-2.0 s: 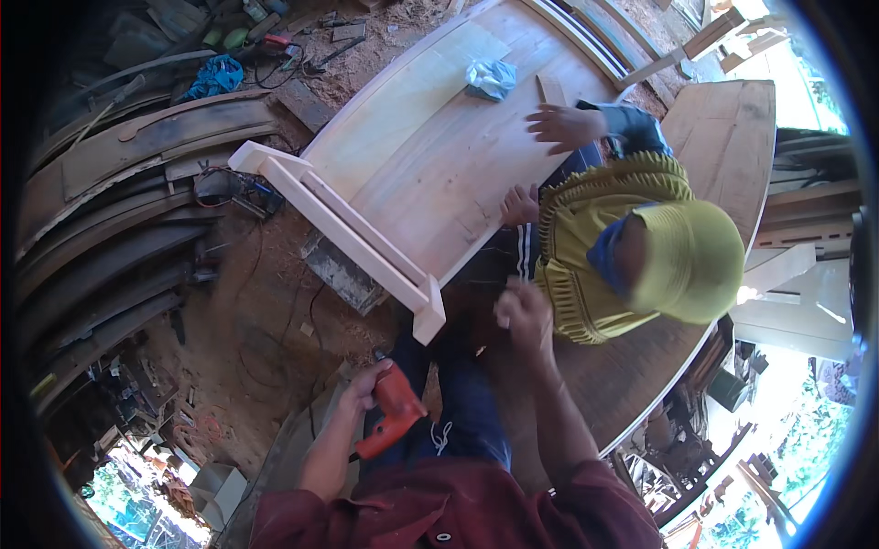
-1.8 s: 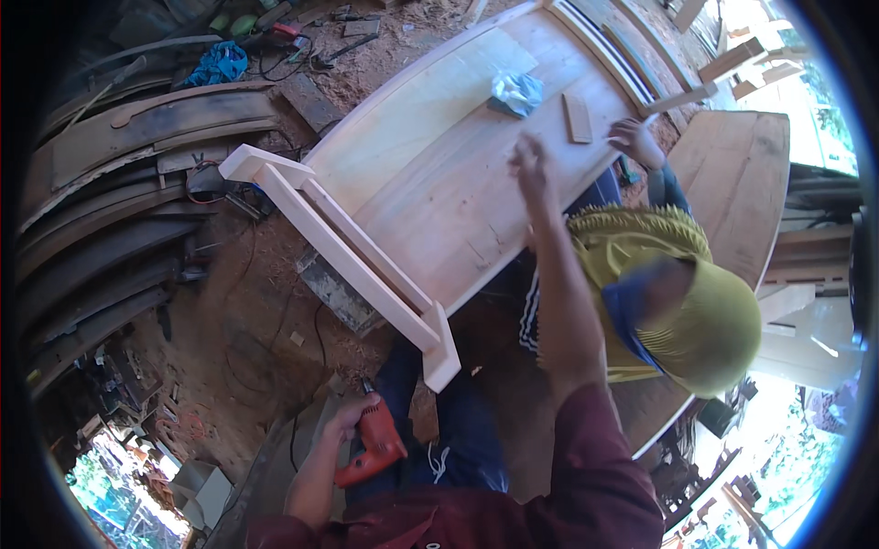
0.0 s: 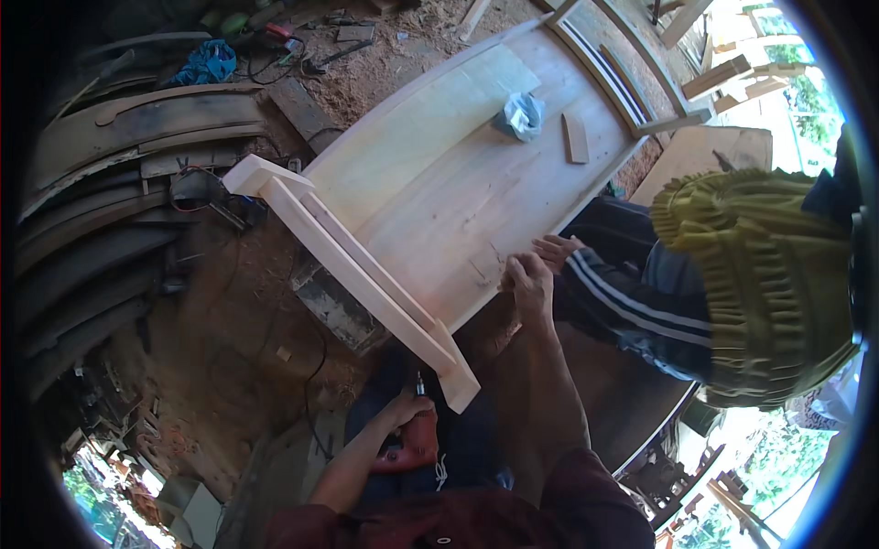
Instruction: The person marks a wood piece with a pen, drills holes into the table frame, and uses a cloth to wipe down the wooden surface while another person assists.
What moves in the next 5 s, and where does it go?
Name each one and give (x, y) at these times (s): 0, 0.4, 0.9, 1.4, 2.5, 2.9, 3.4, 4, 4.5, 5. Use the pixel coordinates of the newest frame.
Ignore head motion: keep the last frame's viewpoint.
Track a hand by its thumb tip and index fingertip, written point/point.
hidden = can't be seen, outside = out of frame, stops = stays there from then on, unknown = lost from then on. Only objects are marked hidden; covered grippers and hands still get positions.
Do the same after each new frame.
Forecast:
red corded electric drill: (416, 439) (438, 432) (461, 352) (468, 283) (476, 275) stops
black pen: hidden hidden hidden hidden hidden (658, 257) (662, 123) (654, 118) (623, 205) (574, 305)
small blue screw: hidden (483, 287) (465, 255) stops
left hand: (437, 401)/(435, 400) (475, 404)/(460, 407) (492, 341)/(478, 328) (506, 279)/(495, 267) (618, 414)/(621, 409) (648, 278)/(650, 272) (655, 138)/(654, 127) (653, 126)/(647, 116) (661, 154)/(654, 151) (576, 308)/(577, 304)
right hand: (516, 251)/(512, 251) (492, 297)/(493, 293) (522, 290)/(526, 280) (486, 297)/(496, 268) (540, 254)/(554, 248) (544, 253)/(555, 254) (534, 259)/(546, 259) (534, 260)/(546, 259) (534, 259)/(547, 258) (542, 254)/(552, 255)

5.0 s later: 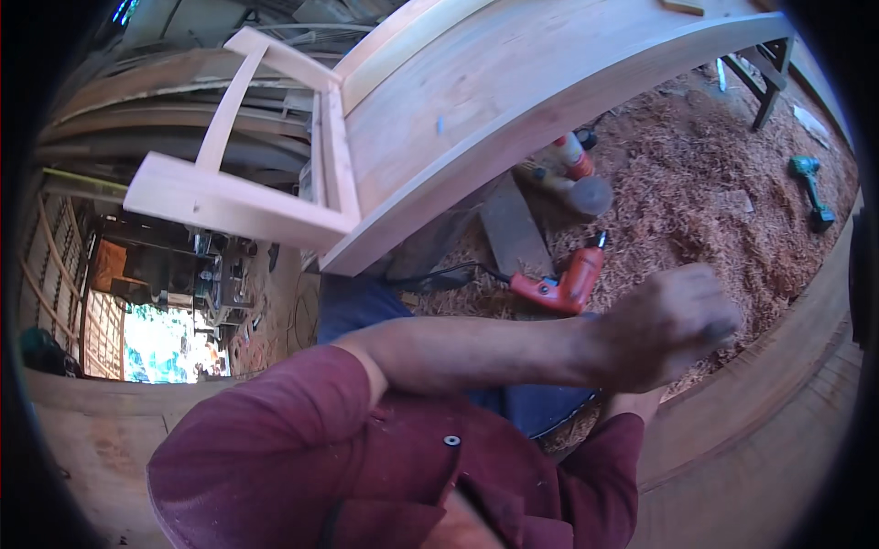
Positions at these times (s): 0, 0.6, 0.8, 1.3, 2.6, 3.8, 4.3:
black pen: (714, 334) (269, 282) (271, 272) (281, 257) (359, 366) (401, 313) (406, 311)
left hand: (720, 344)/(724, 329) (318, 280)/(319, 265) (321, 276)/(319, 261) (330, 265)/(331, 253) (370, 336)/(370, 323) (352, 260)/(329, 221) (318, 245)/(331, 222)
right hand: (709, 306)/(724, 311) (712, 298)/(724, 299) (692, 297)/(703, 297) (678, 300)/(690, 298) (389, 322)/(376, 308) (375, 267)/(376, 272) (378, 269)/(377, 273)

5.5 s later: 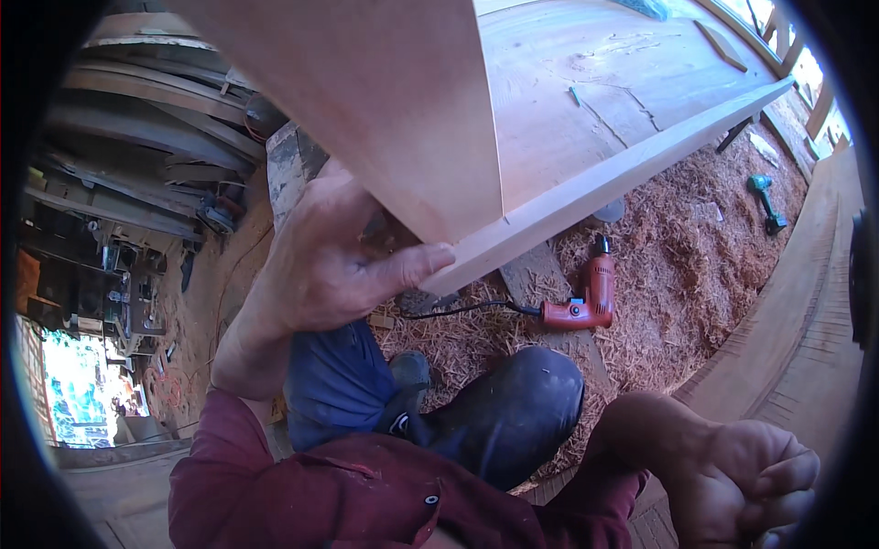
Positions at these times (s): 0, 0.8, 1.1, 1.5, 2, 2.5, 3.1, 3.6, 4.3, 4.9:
red corded electric drill: (597, 291) (597, 291) (597, 291) (597, 291) (628, 297) (707, 312) (835, 293) (795, 336) (749, 331) (727, 385)
left hand: (442, 258)/(433, 201) (473, 297)/(443, 207) (474, 304)/(438, 200) (468, 294)/(433, 205) (591, 356)/(626, 303) (581, 72)/(573, 62) (581, 75)/(578, 77) (575, 60)/(561, 55) (580, 84)/(569, 88) (629, 380)/(641, 349)

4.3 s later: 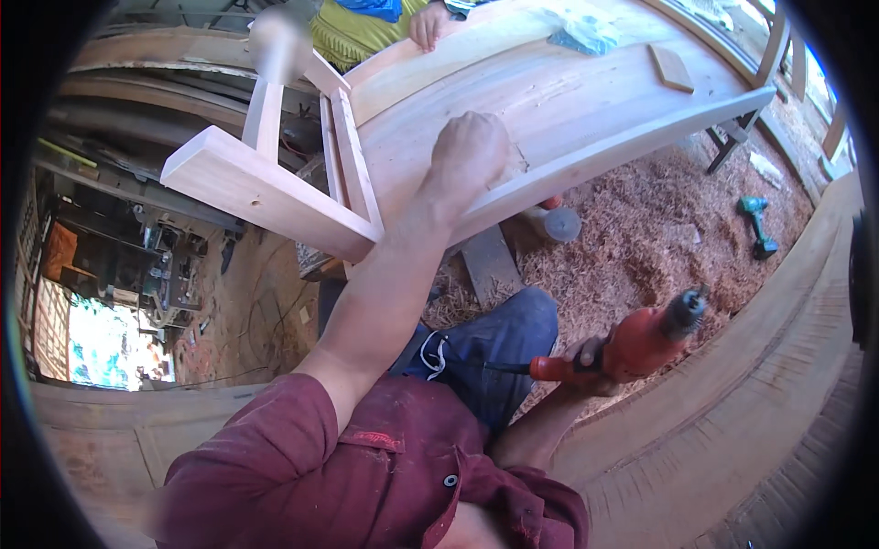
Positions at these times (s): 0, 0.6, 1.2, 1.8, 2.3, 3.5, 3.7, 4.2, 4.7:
red corded electric drill: (636, 346) (550, 421) (433, 407) (426, 415) (417, 402) (415, 379) (414, 377) (393, 371) (377, 371)
small blue screw: hidden hidden (409, 312) (405, 307) (403, 300) (401, 267) stops
left hand: (488, 145)/(487, 146) (472, 349)/(494, 333) (401, 304)/(419, 302) (397, 292)/(409, 300) (393, 290)/(409, 296) (398, 273)/(414, 275) stops
right hand: (652, 366)/(643, 329) (604, 420)/(593, 381) (474, 428)/(522, 405) (431, 473)/(501, 436) (436, 471)/(499, 433) (438, 443)/(511, 413) (438, 449)/(514, 414) (450, 449)/(525, 415) (455, 447)/(521, 413)

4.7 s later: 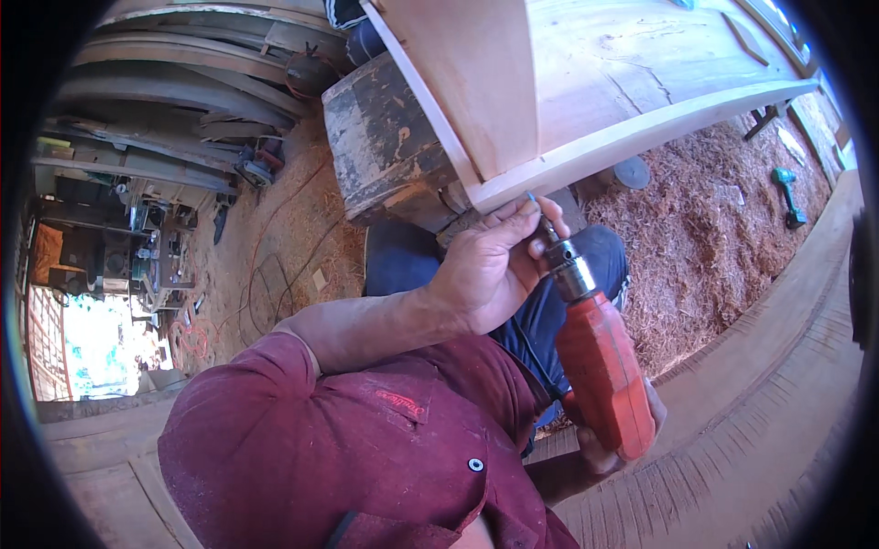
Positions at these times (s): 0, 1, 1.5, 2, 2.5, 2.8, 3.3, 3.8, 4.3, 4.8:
left hand: (531, 204)/(553, 207) (528, 187)/(548, 211) (522, 192)/(545, 212) (526, 193)/(546, 216) (528, 193)/(549, 217) (524, 194)/(544, 216) (527, 195)/(547, 219) (521, 193)/(544, 217) (515, 230)/(541, 221) (448, 177)/(462, 88)
right hand: (580, 436)/(643, 382) (545, 414)/(620, 376) (561, 427)/(619, 382) (558, 430)/(617, 384) (564, 431)/(623, 381) (566, 434)/(624, 380) (554, 435)/(623, 390) (555, 432)/(623, 388) (568, 431)/(634, 382) (568, 430)/(631, 381)

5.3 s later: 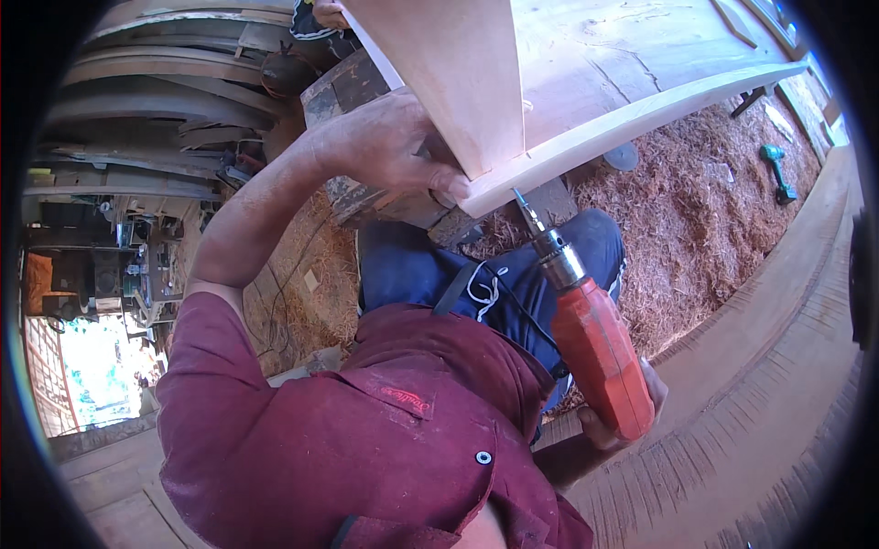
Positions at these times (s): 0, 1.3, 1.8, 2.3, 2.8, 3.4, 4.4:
left hand: (456, 200)/(487, 145) (402, 57)/(451, 6) (480, 190)/(504, 96) (475, 200)/(504, 126) (477, 201)/(500, 124) (481, 184)/(503, 136) (474, 189)/(491, 134)

